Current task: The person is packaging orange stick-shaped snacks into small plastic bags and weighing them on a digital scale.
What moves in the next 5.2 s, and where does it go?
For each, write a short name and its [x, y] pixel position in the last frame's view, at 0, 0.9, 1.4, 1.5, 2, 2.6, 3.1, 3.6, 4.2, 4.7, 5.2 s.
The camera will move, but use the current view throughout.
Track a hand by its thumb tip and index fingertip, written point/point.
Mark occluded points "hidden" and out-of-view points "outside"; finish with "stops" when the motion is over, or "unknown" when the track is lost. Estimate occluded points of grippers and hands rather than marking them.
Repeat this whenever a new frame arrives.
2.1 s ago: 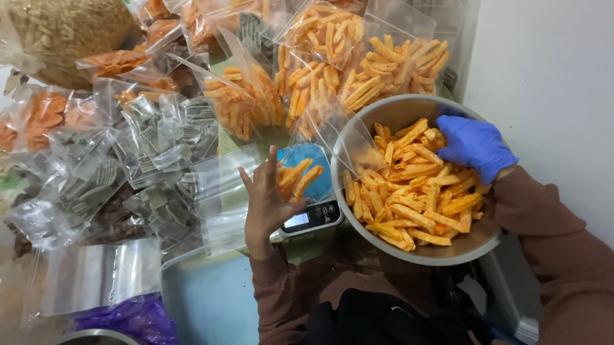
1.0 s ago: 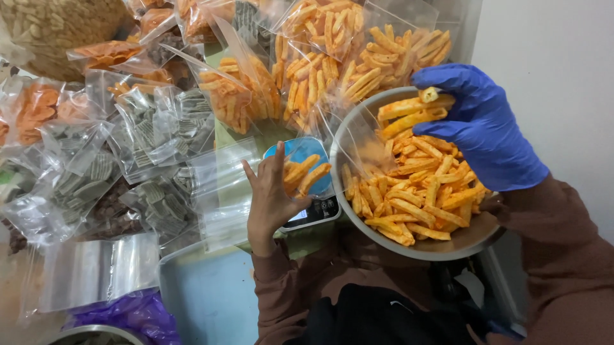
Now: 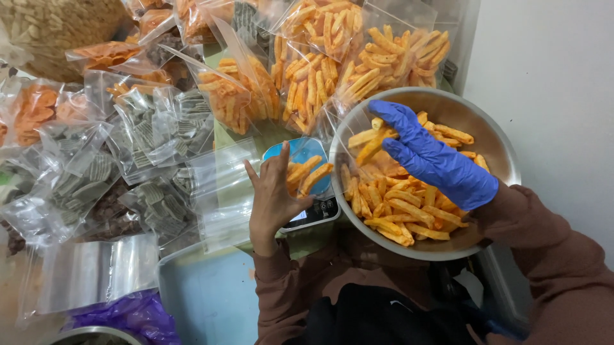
handful of orange snack sticks: [372, 140] [369, 140] [365, 145] [349, 159] [321, 166] [322, 168] [320, 173] [315, 172] [308, 169] stops
left hand: [308, 201]/[284, 144] [311, 200]/[287, 144] [314, 201]/[292, 144] [312, 201]/[290, 144] [312, 200]/[288, 143] [318, 200]/[296, 144] [338, 209]/[311, 145] [328, 203]/[298, 147] [324, 203]/[283, 144] stops
right hand: [382, 150]/[367, 113] [380, 147]/[365, 109] [380, 129]/[366, 111] [378, 129]/[367, 113] [378, 139]/[364, 130] [371, 171]/[361, 148] [370, 187]/[361, 138] [397, 135]/[383, 115] [419, 138]/[409, 117] [425, 143]/[424, 130] [429, 172]/[417, 155]

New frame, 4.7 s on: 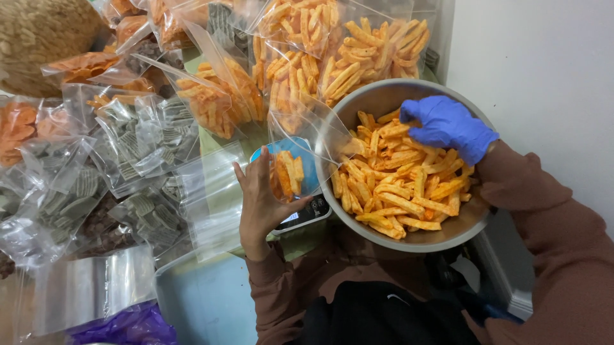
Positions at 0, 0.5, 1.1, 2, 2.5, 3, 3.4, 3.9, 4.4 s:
handful of orange snack sticks: hidden hidden [396, 165] [422, 133] [378, 94] [354, 108] [345, 116] [320, 145] [321, 147]
left hand: [312, 201]/[262, 147] [311, 202]/[263, 148] [312, 201]/[265, 148] [312, 198]/[269, 149] [315, 199]/[274, 150] [316, 199]/[278, 150] [316, 203]/[278, 146] stops
right hand: [409, 134]/[407, 121] [414, 163]/[402, 147] [402, 178]/[385, 160] [422, 142]/[402, 125] [384, 109]/[383, 70] [358, 125]/[345, 91] [345, 130]/[343, 100] [344, 114]/[329, 89] [348, 125]/[331, 123]

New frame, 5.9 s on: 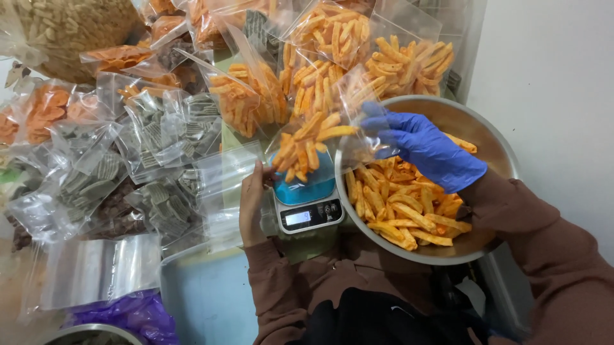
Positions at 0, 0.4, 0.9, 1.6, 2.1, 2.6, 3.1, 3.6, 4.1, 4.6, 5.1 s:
clear zip bag of orange snack sticks: [324, 137] [324, 146] [323, 166] [330, 167] [335, 162] [337, 164] [333, 162] [332, 160] [331, 163] [335, 181] [336, 179]
handful of orange snack sticks: [321, 130] [316, 138] [312, 157] [314, 162] [321, 159] [321, 158] [318, 158] [316, 155] [315, 156] hidden hidden
left hand: [258, 160]/[278, 171] [259, 161]/[260, 156] [261, 161]/[267, 144] [268, 165]/[277, 145] [273, 164]/[282, 142] [273, 162]/[283, 143] [264, 157]/[275, 138] [261, 160]/[274, 142] [266, 158]/[268, 140] [337, 229]/[321, 154] [332, 227]/[324, 156]
right hand: [375, 134]/[364, 117] [370, 159]/[363, 135] [361, 167]/[347, 156] [334, 181]/[318, 153] [361, 171]/[343, 158] [347, 168]/[337, 162] [360, 171]/[343, 160] [363, 184]/[346, 156] [361, 189]/[342, 158] [362, 214]/[330, 192] [366, 210]/[334, 193]

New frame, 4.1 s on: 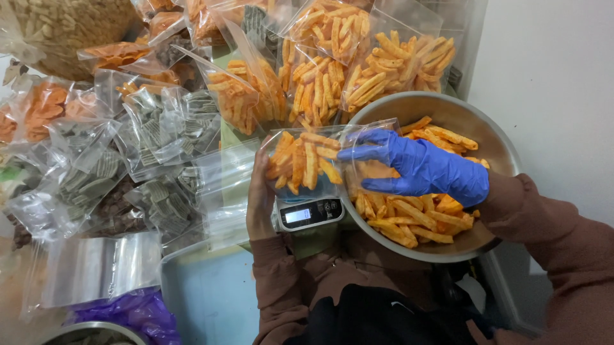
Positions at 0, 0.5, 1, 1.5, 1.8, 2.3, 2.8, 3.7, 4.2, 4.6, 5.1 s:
clear zip bag of orange snack sticks: [331, 160] [335, 178] [335, 176] [345, 175] [343, 170] stops
single orange snack stick: hidden [370, 197] [373, 196] [440, 148] [435, 139] hidden hidden hidden hidden hidden hidden
small bunch of orange snack sticks: hidden hidden hidden hidden hidden [410, 152] [446, 127] [357, 175] [341, 186] [329, 181] [329, 182]
left hand: [265, 156]/[267, 137] [338, 226]/[321, 151] [332, 224]/[324, 153] [339, 209]/[317, 152] [334, 207]/[311, 149] [334, 209]/[307, 149] [334, 207]/[307, 152] [333, 208]/[305, 148] [333, 206]/[306, 146] [329, 204]/[296, 145] [330, 207]/[296, 148]
right hand: [361, 186]/[342, 155] [362, 212]/[330, 189] [367, 208]/[334, 190] [414, 157]/[394, 143] [423, 148]/[414, 137] [413, 166]/[414, 150] [435, 145]/[428, 113] [363, 188]/[367, 168] [380, 188]/[360, 195] [415, 137]/[404, 124] [420, 149]/[433, 130]

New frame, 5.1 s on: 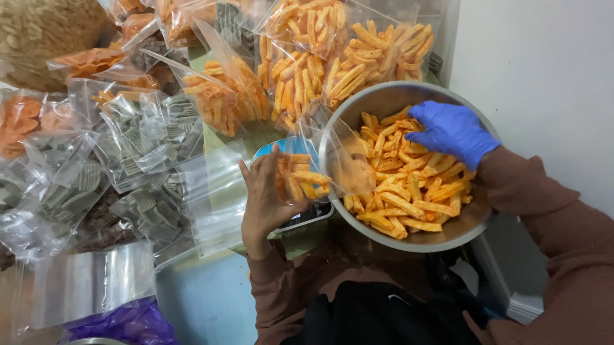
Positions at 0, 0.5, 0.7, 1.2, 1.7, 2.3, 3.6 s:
few long orange snack sticks: hidden [410, 133] [412, 133] [435, 130] [391, 132] [352, 148] [335, 164]
right hand: [404, 138]/[415, 118] [399, 138]/[415, 127] [407, 136]/[415, 126] [429, 132]/[424, 126] [406, 145]/[396, 124] [354, 157]/[351, 146] [345, 168]/[340, 155]

